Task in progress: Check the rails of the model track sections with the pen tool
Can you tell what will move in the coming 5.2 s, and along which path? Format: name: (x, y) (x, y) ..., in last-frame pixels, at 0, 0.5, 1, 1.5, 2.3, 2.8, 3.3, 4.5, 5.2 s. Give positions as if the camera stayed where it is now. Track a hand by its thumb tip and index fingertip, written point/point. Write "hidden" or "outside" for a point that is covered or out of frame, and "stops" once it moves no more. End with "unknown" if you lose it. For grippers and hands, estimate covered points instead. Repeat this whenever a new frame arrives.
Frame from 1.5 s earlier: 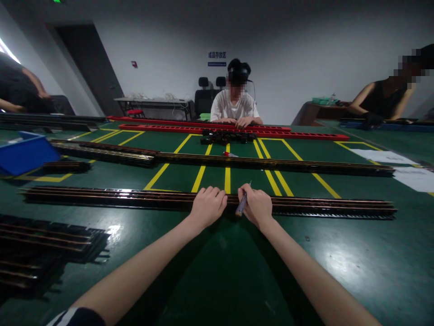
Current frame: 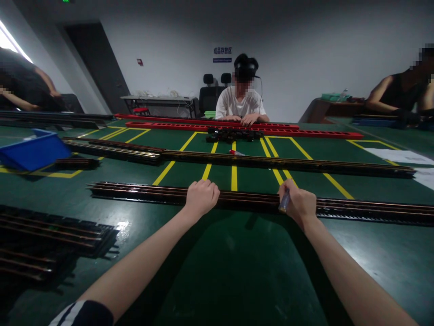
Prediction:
long black model track section with copper rails: (277, 202) (283, 203) (291, 205) (314, 206) (320, 205) (322, 204) (313, 202) (294, 201) (271, 197)
translucent purple pen tool: (285, 200) (263, 202) (253, 202) (278, 199) (272, 197) (278, 199) (263, 196) (261, 204) (201, 190)
left hand: (218, 185)/(213, 195) (222, 186)/(217, 197) (229, 189)/(225, 195) (220, 184)/(215, 190) (213, 182)/(208, 187) (210, 180)/(208, 186) (217, 182)/(215, 187) (174, 173)/(181, 180) (175, 174)/(182, 181)
right hand: (281, 187)/(282, 190) (260, 188)/(263, 193) (254, 189)/(255, 196) (277, 189)/(279, 193) (271, 186)/(273, 191) (276, 186)/(278, 192) (261, 185)/(264, 190) (256, 190)/(256, 191) (179, 180)/(178, 192)

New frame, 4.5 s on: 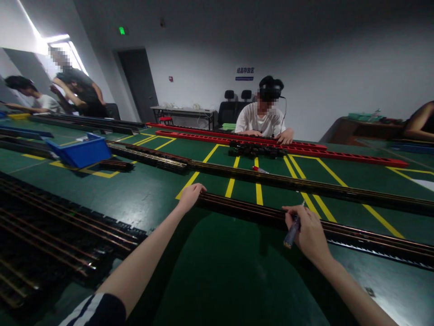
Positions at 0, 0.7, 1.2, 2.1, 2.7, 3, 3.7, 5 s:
long black model track section with copper rails: (332, 234) (303, 225) (291, 220) (292, 222) (293, 222) (292, 220) (294, 222) (296, 223)
translucent purple pen tool: (292, 231) (233, 208) (228, 209) (228, 210) (230, 206) (232, 205) (234, 202) (245, 205)
right hand: (286, 214)/(287, 215) (212, 195)/(208, 206) (209, 201)/(210, 203) (211, 203)/(211, 203) (212, 202)/(211, 202) (213, 201)/(214, 202) (215, 199)/(215, 201) (225, 202)/(226, 204)

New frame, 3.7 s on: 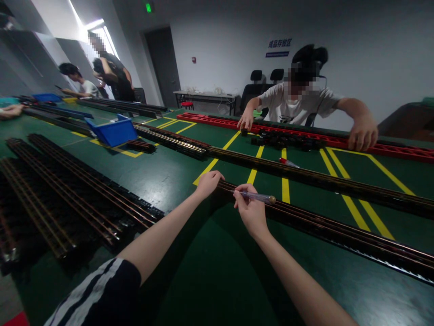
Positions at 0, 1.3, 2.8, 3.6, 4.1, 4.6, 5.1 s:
long black model track section with copper rails: (331, 230) (335, 233) (335, 233) (336, 234) (338, 235) (338, 234) (341, 236)
translucent purple pen tool: (256, 197) (270, 202) (276, 204) (276, 201) (275, 201) (282, 202) (289, 206)
left hand: (219, 174)/(224, 182) (220, 172)/(225, 176) (231, 181)/(230, 187) (231, 181)/(230, 187) (231, 181)/(230, 187) (232, 182)/(229, 186) (241, 190)/(241, 189)
right hand: (234, 191)/(235, 193) (246, 195)/(247, 198) (249, 197)/(250, 200) (249, 195)/(250, 198) (248, 195)/(249, 198) (254, 197)/(254, 201) (259, 199)/(258, 201)

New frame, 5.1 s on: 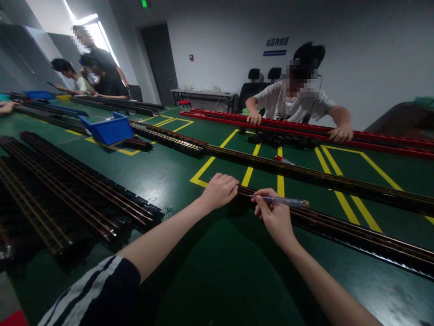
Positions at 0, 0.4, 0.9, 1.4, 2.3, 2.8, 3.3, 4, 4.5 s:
translucent purple pen tool: (283, 201) (288, 201) (285, 202) (293, 201) stops
left hand: (237, 186)/(238, 186) (237, 186)/(238, 187) (238, 186)/(238, 186) (240, 195)/(239, 186) (238, 192)/(240, 186) (234, 190)/(243, 186) (230, 189)/(243, 184) (239, 193)/(243, 185) (237, 191)/(242, 186)
right hand: (255, 195)/(254, 197) (259, 195)/(258, 198) (256, 194)/(256, 199) (263, 194)/(262, 200) stops

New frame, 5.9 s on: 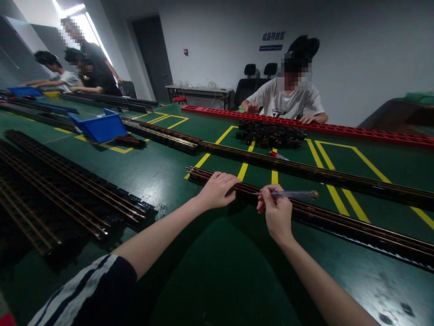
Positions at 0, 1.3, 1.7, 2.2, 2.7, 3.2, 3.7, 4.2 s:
long black model track section with copper rails: (315, 217) (308, 216) (309, 216) (309, 216) (309, 215) (305, 214) stops
left hand: (235, 192)/(241, 183) (228, 187)/(240, 182) (231, 190)/(241, 182) (236, 191)/(240, 183) (236, 190)/(241, 183) (231, 188)/(241, 180) (227, 188)/(242, 182) (237, 193)/(241, 183)

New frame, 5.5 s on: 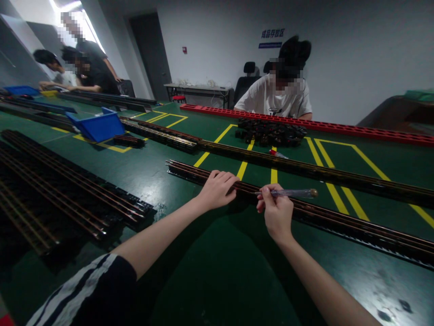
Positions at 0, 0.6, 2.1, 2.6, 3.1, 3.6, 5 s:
long black model track section with copper rails: (302, 213) (300, 212) (296, 211) (297, 211) (297, 211) (295, 210) (292, 208)

